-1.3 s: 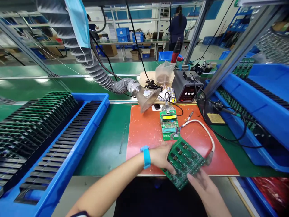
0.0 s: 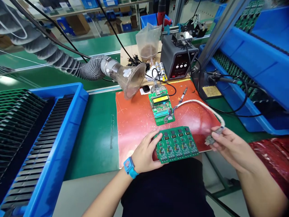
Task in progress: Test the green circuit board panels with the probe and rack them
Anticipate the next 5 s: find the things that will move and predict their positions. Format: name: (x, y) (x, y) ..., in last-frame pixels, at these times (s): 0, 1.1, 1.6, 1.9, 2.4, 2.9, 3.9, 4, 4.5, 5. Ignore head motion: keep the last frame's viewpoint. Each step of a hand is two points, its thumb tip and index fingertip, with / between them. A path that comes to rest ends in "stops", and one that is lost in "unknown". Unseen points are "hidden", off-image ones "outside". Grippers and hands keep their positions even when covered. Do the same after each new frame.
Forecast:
test probe with white cable: (214, 136) (209, 145) (207, 145) (207, 145) (207, 145) (208, 145) (208, 145) (207, 144) (210, 144) (202, 145)
left hand: (169, 164)/(163, 133) (168, 164)/(161, 132) (169, 165)/(161, 132) (169, 164)/(161, 133) (167, 164)/(169, 147) (168, 165)/(166, 145) (169, 165)/(160, 148) (169, 165)/(161, 145) (167, 162)/(163, 141) (167, 163)/(164, 142)
right hand: (209, 134)/(209, 131) (199, 148)/(201, 143) (199, 147)/(201, 144) (199, 147)/(201, 144) (199, 147)/(201, 143) (199, 147)/(202, 143) (199, 146)/(202, 143) (199, 146)/(202, 143) (201, 146)/(203, 142) (194, 148)/(196, 144)

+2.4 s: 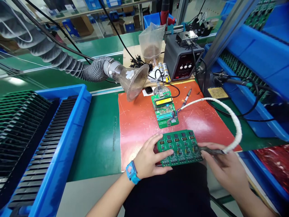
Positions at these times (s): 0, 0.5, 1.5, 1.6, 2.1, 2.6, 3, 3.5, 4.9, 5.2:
test probe with white cable: (214, 151) (214, 152) (214, 151) (214, 151) (216, 150) (208, 151) (206, 152) stops
left hand: (170, 169)/(172, 151) (171, 170)/(169, 150) (172, 170)/(163, 152) (172, 170)/(164, 149) (170, 167)/(166, 146) stops
right hand: (204, 153)/(207, 148) (204, 153)/(207, 149) (204, 152)/(207, 148) (204, 151)/(207, 148) (207, 152)/(209, 148) (199, 153)/(201, 149) (196, 152)/(198, 150) stops

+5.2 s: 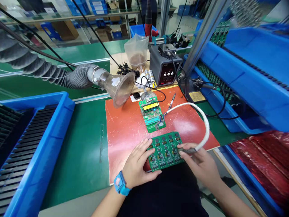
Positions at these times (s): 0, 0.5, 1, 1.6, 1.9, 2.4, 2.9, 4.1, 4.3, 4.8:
test probe with white cable: (189, 151) (188, 150) (189, 151) (190, 150) (191, 151) (183, 154) stops
left hand: (159, 170)/(155, 150) (158, 169)/(157, 155) (160, 172)/(154, 146) (160, 171)/(155, 146) (160, 172)/(155, 145) (160, 171)/(156, 145) (160, 172)/(155, 145) (160, 172)/(154, 146) (160, 172)/(153, 154) (161, 173)/(151, 158)
right hand: (182, 153)/(183, 149) (182, 152)/(182, 149) (182, 153)/(183, 149) (182, 153)/(183, 149) (182, 154)/(183, 149) (176, 156)/(176, 152) stops

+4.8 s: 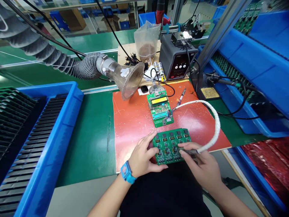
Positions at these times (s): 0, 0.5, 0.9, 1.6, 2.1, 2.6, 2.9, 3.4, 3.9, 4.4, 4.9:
test probe with white cable: (191, 151) (191, 152) (192, 152) (185, 153) stops
left hand: (167, 167)/(158, 152) (167, 167)/(158, 151) (167, 168)/(159, 148) (167, 168)/(159, 148) (167, 167)/(159, 149) (167, 168)/(160, 148) (167, 168)/(160, 148) (167, 168)/(162, 147) (167, 169)/(162, 145) (167, 169)/(159, 136) (168, 169)/(158, 134)
right hand: (183, 151)/(184, 151) (183, 151)/(184, 150) (183, 152)/(184, 149) (177, 154)/(177, 151) stops

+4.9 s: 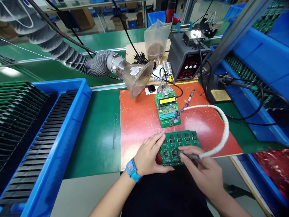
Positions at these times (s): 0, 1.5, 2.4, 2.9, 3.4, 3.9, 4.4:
test probe with white cable: (192, 157) (184, 159) stops
right hand: (183, 156)/(184, 154) (175, 158)/(175, 156) stops

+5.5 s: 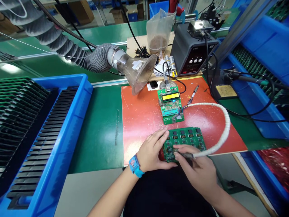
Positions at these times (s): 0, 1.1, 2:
green circuit board panel: (183, 144) (136, 129) (137, 127)
test probe with white cable: (186, 156) (224, 143) (222, 147)
left hand: (176, 166)/(169, 132) (132, 142)/(121, 121) (172, 162)/(172, 141)
right hand: (178, 154)/(178, 153) (214, 143)/(214, 139) (210, 146)/(212, 145)

